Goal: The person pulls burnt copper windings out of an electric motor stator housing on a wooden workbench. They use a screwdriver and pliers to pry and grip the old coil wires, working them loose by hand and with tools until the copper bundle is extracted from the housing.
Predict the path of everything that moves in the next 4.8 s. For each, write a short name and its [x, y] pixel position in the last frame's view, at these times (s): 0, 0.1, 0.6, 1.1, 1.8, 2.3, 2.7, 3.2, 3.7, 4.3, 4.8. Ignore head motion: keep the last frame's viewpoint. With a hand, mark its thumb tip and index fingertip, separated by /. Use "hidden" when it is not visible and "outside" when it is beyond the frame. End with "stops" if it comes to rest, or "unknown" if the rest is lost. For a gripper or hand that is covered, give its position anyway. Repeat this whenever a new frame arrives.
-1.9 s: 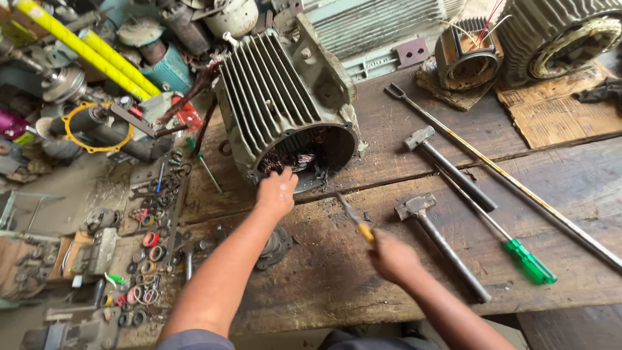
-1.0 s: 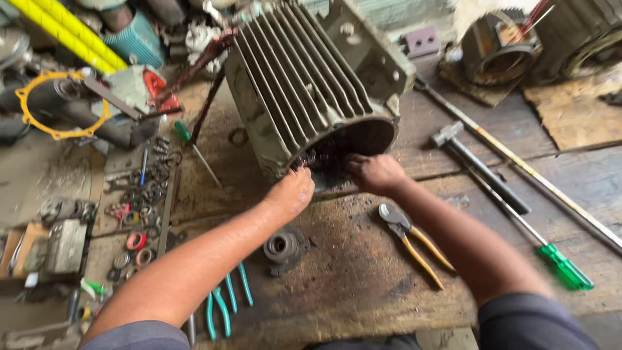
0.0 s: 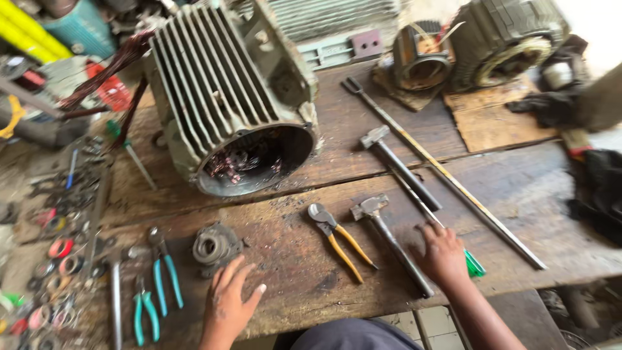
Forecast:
long green-handled screwdriver: [433, 220] [433, 220] [417, 240] [289, 230] [283, 220] [280, 211] [278, 208] [279, 207] [294, 201] [317, 182] [319, 184]
left hand: [260, 290]/[250, 268] [257, 281]/[249, 259] [257, 203]/[253, 182] [245, 214]/[243, 198] [247, 223]/[246, 210] [248, 222]/[245, 211] [246, 219]/[243, 209] [248, 217]/[245, 208] [245, 217]/[243, 208] [243, 212]/[238, 198] [247, 181]/[234, 175]
right hand: [411, 248]/[420, 228] [427, 236]/[440, 228] [419, 260]/[424, 251] [298, 264]/[304, 244] [281, 251]/[292, 238] [283, 235]/[295, 227] [282, 238]/[292, 232] [281, 233]/[291, 228] [299, 226]/[308, 215] [330, 205]/[337, 193] [334, 210]/[340, 198]

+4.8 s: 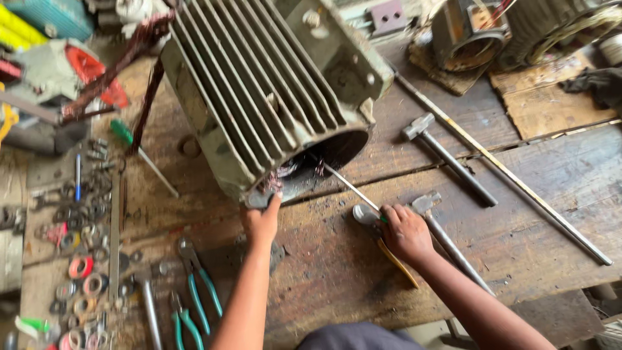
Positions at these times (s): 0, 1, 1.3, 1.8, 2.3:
long green-handled screwdriver: [363, 197] [358, 204] [354, 204] [339, 209] [350, 202]
left hand: [278, 196]/[262, 188] [321, 195]/[292, 159] [317, 196]/[287, 162] [329, 205]/[293, 172] [330, 196]/[329, 195]
right hand: [379, 222]/[384, 208] [374, 229]/[379, 219] [370, 229]/[375, 217] [349, 235]/[355, 225] [366, 227]/[368, 215]

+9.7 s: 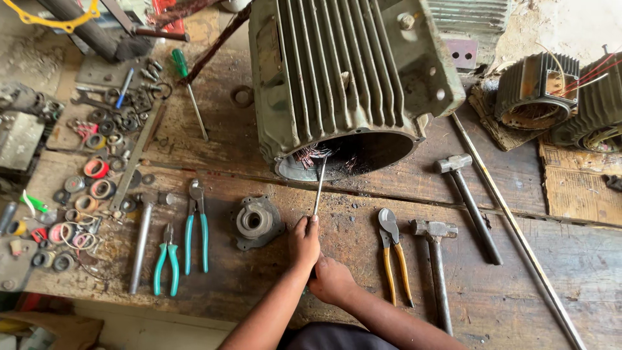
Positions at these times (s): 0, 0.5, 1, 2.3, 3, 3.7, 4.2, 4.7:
long green-handled screwdriver: [315, 217] [317, 212] [321, 202] [314, 203] [341, 217] [349, 204] [356, 236] [360, 217]
left hand: [315, 217]/[315, 227] [316, 210]/[320, 221] [322, 199]/[323, 209] [319, 189]/[328, 193] [346, 196]/[347, 192] [302, 201]/[297, 192] [290, 189]/[286, 187] [300, 203]/[293, 198]
right hand: [312, 278]/[316, 261] [319, 270]/[322, 253] [324, 256]/[320, 242] [308, 245]/[305, 234] [331, 244]/[331, 228] [340, 225]/[342, 214] [354, 277]/[363, 265] [357, 251]/[368, 242]

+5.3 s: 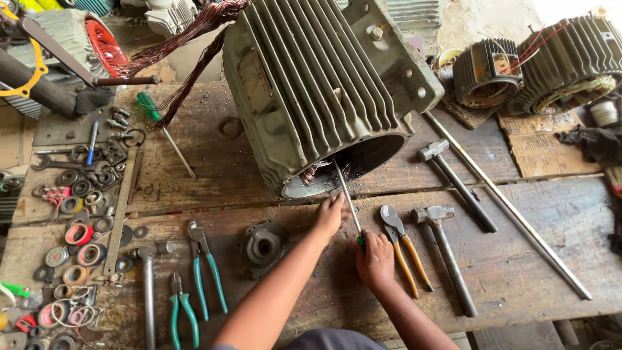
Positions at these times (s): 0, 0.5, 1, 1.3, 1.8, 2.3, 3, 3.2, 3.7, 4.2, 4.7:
long green-handled screwdriver: [352, 209] [352, 207] [363, 208] [355, 229] [363, 212] [364, 216] [362, 212] [362, 212] [423, 225] [417, 178] [410, 178]
left hand: [342, 193]/[349, 199] [344, 187]/[353, 198] [349, 184]/[362, 197] [342, 190]/[351, 204] [354, 205]/[345, 192] [313, 159]/[311, 158] [316, 158]/[310, 153] [314, 168]/[310, 168] [351, 232]/[346, 214] [302, 250]/[296, 238] [302, 254]/[298, 245]
right hand: [357, 242]/[362, 233] [364, 243]/[367, 231] [377, 238]/[380, 225] [357, 251]/[356, 245] [369, 242]/[375, 231] [368, 241]/[376, 234] [370, 237]/[373, 227] [370, 237]/[374, 234] [453, 259]/[447, 243] [437, 196]/[434, 178] [425, 196]/[422, 176]

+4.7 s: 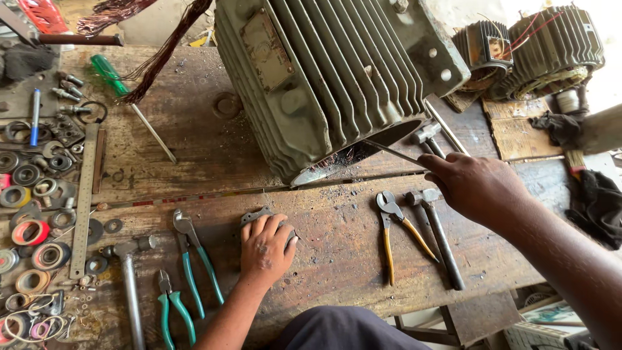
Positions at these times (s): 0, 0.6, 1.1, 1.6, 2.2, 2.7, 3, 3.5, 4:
long green-handled screwdriver: [410, 160] [408, 155] [384, 131] [407, 124] [403, 124] [402, 129] [380, 143] [386, 141] hidden
left hand: [294, 239]/[289, 229] [296, 240]/[288, 232] [304, 239]/[295, 227] [293, 238]/[281, 226] [287, 230]/[277, 223] [288, 231]/[277, 223] [317, 213]/[311, 203] [349, 191]/[338, 174] [347, 208]/[342, 195]
right hand: [426, 179]/[421, 158] [427, 176]/[417, 156] [418, 146]/[421, 144] [413, 121]/[445, 106] [417, 129]/[429, 98] [427, 129]/[440, 106] [414, 158]/[421, 146] [412, 140]/[416, 128] [294, 207]/[301, 197]

